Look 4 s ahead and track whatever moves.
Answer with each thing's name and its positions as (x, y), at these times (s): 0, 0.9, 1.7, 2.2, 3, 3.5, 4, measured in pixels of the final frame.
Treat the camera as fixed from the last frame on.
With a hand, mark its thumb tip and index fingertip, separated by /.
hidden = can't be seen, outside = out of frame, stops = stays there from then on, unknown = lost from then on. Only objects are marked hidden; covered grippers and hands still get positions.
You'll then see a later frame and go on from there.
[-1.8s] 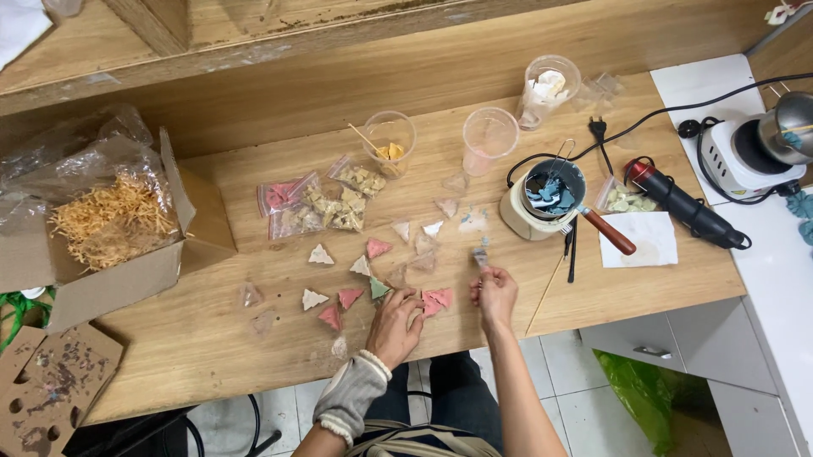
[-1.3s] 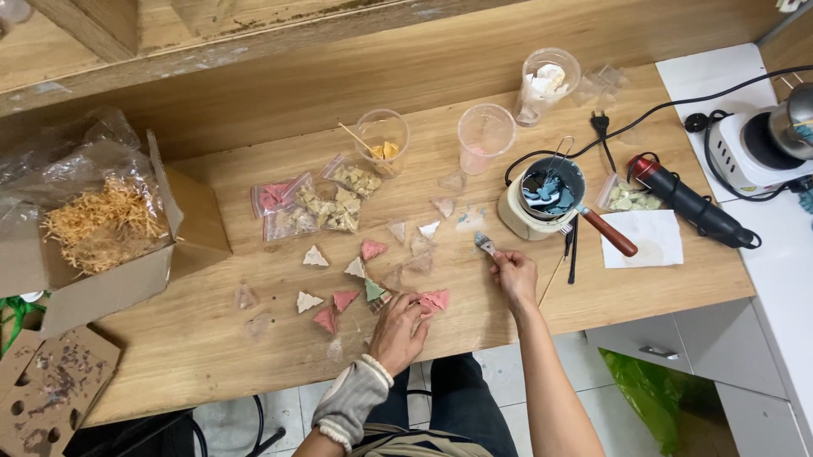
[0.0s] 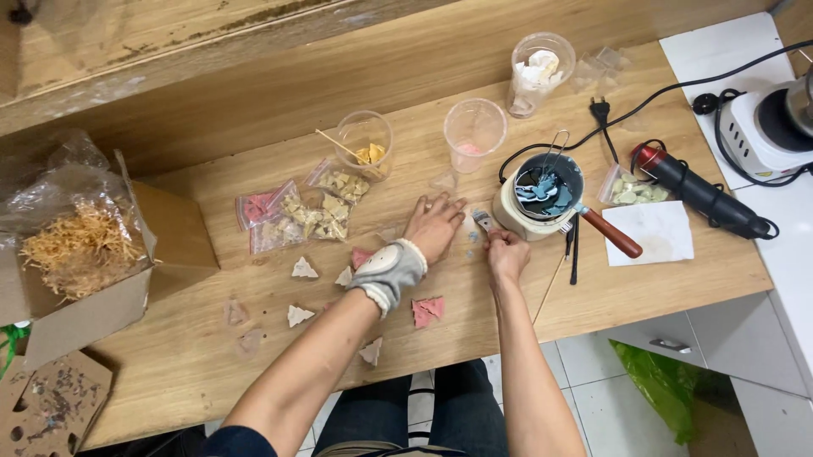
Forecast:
small metal scraper with striped handle: (488, 227) (503, 259) (464, 230) (464, 224) (482, 228) (472, 222) (496, 245)
left hand: (447, 234)/(462, 213) (469, 221)/(481, 195) (422, 236)/(435, 213) (424, 217)/(436, 200) (432, 223)/(445, 207) (437, 223)/(455, 190) (440, 231)/(458, 202)
right hand: (494, 231)/(489, 232) (510, 262)/(506, 269) (472, 229)/(469, 238) (471, 224)/(468, 235) (488, 226)/(485, 234) (479, 222)/(477, 232) (503, 247)/(501, 255)

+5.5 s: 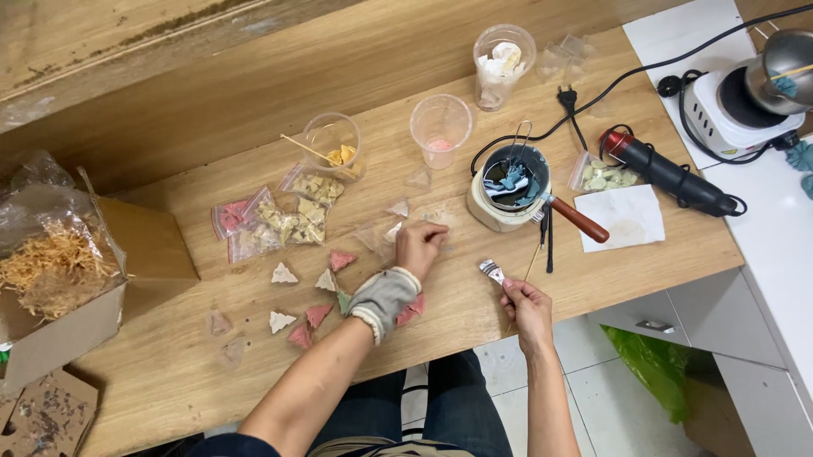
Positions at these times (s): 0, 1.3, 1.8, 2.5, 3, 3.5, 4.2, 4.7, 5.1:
small metal scraper with striped handle: (497, 275) (553, 168) (555, 180) (471, 263) (495, 279) (499, 275) (492, 264) (461, 263) (531, 192)
left hand: (443, 239)/(449, 232) (522, 115)/(516, 139) (529, 139)/(527, 137) (429, 226)/(437, 191) (444, 275)/(450, 232) (459, 253)/(454, 219) (435, 273)/(437, 229) (440, 274)/(437, 236) (488, 206)/(498, 153)
right hand: (507, 280)/(501, 288) (549, 162)/(557, 165) (568, 181)/(563, 186) (478, 270)/(473, 271) (504, 291)/(499, 291) (507, 285)/(501, 285) (498, 265)/(499, 267) (469, 265)/(470, 269) (539, 192)/(536, 197)

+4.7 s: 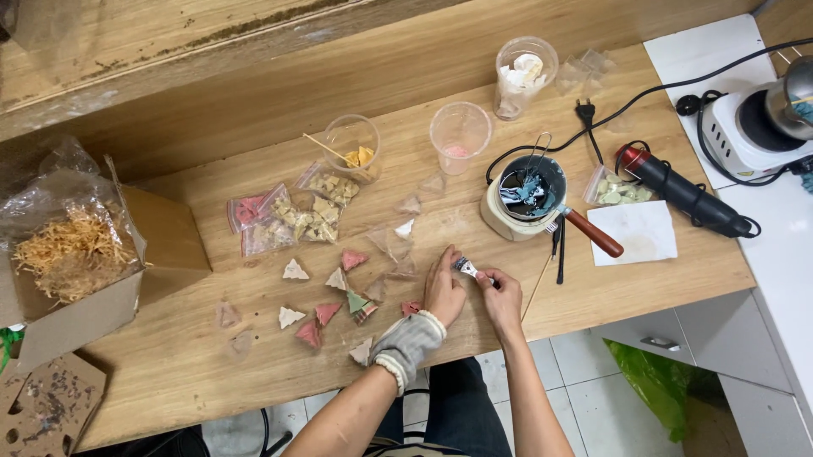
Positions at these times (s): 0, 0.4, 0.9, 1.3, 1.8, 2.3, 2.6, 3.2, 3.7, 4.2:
small metal scraper with striped handle: (473, 272) (551, 205) (578, 181) (575, 170) (576, 177) (573, 173) (570, 181) (575, 180) (490, 292) (499, 280)
left hand: (451, 282)/(450, 244) (509, 217)/(522, 165) (543, 217)/(555, 157) (527, 161)/(546, 149) (517, 172)/(535, 158) (514, 173)/(533, 156) (528, 147)/(535, 147) (518, 158)/(538, 139) (410, 239)/(426, 217) (390, 278)/(405, 260)
right hand: (481, 274)/(481, 278) (559, 206)/(556, 210) (589, 181)/(583, 188) (588, 173)/(590, 176) (580, 174)/(586, 173) (581, 170)/(587, 173) (579, 180)/(582, 177) (584, 177)/(588, 177) (495, 289)/(498, 290) (507, 282)/(506, 284)

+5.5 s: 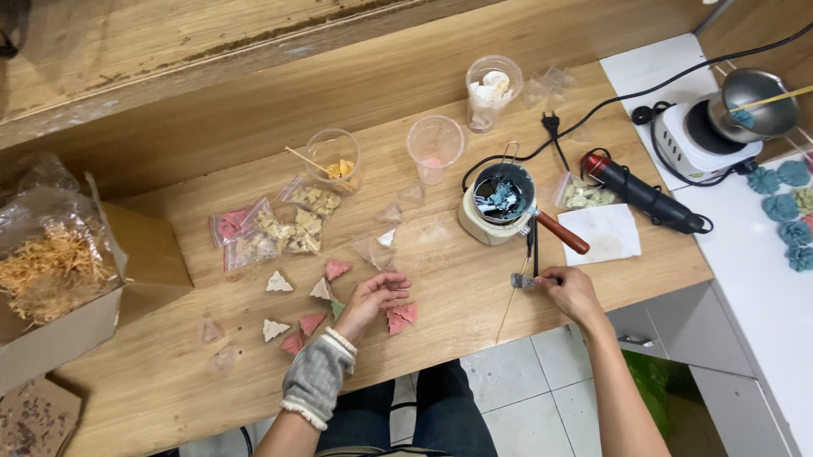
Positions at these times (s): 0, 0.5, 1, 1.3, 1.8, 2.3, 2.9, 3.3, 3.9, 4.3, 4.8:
small metal scraper with striped handle: (528, 281) (514, 263) (484, 270) (483, 264) (484, 263) (487, 262) stops
left hand: (391, 290)/(404, 280) (403, 293)/(414, 283) (453, 233)/(457, 188) (457, 239)/(469, 195) (450, 236)/(470, 194) (468, 220)/(469, 198) (463, 224)/(463, 191) (463, 225)/(467, 193) (471, 221)/(471, 197) stops
right hand: (538, 280)/(541, 279) (518, 262)/(522, 263) (485, 273)/(484, 263) stops

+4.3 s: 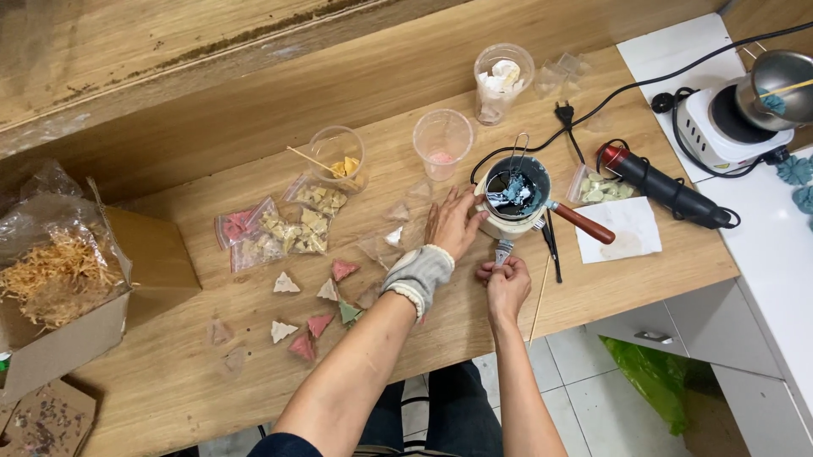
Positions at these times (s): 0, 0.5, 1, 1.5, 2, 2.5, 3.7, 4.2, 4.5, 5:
small metal scraper with striped handle: (500, 256) (499, 254) (500, 250) (498, 248) (495, 245) (493, 251) (519, 248) (559, 231) (556, 229) (571, 195)
left hand: (486, 213)/(480, 195) (486, 214)/(478, 196) (492, 212)/(483, 197) (488, 210)/(481, 197) (490, 209)/(484, 196) (491, 211)/(484, 198) (491, 211)/(485, 198) (488, 212)/(465, 187) (483, 216)/(461, 195) (528, 187)/(560, 157)
right hand: (499, 262)/(496, 261) (500, 265)/(495, 259) (501, 258)/(497, 255) (497, 249)/(492, 250) (493, 244)/(489, 245) (493, 252)/(488, 251) (518, 254)/(512, 252) (564, 230)/(560, 228) (566, 229)/(561, 233) (574, 189)/(575, 189)

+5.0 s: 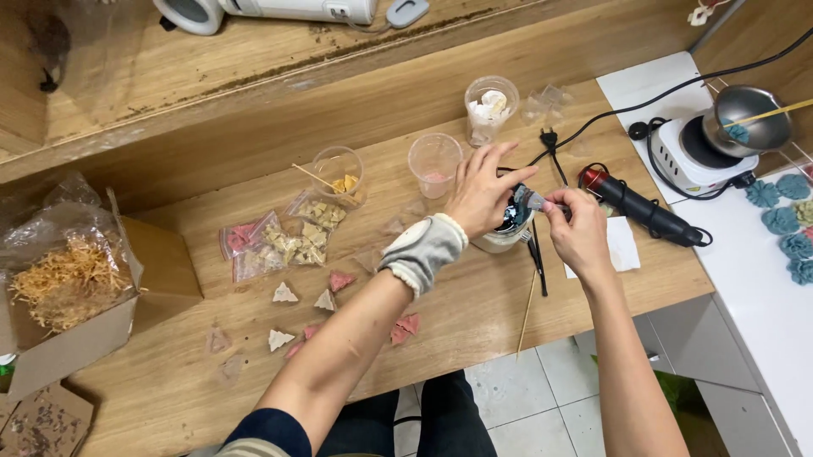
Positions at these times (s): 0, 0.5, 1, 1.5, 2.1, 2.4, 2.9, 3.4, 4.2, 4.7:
small metal scraper with striped handle: (542, 204) (539, 192) (530, 193) (528, 187) (500, 281) (487, 283) (483, 289) (483, 290) (483, 290) (511, 292)
white paper tissue: (616, 245) (616, 245) (616, 245) (616, 245) (616, 245) (616, 245) (592, 249) (467, 302) (453, 262) (410, 235)
left hand: (506, 198)/(533, 170) (487, 218)/(507, 199) (484, 194)/(502, 184) (483, 195)/(499, 182) (401, 279)/(406, 259) (421, 314)/(421, 307) (423, 321)/(425, 306) (448, 307)/(465, 310) (442, 287)/(451, 253) (418, 261)/(404, 229)
right hand: (548, 201)/(550, 201) (545, 192)/(549, 192) (534, 193)/(535, 194) (533, 188)/(536, 188) (506, 279)/(511, 280) (501, 292)/(503, 281) (611, 261)/(630, 267) (472, 352)/(479, 330) (486, 304)/(497, 286) (505, 307)/(510, 288)

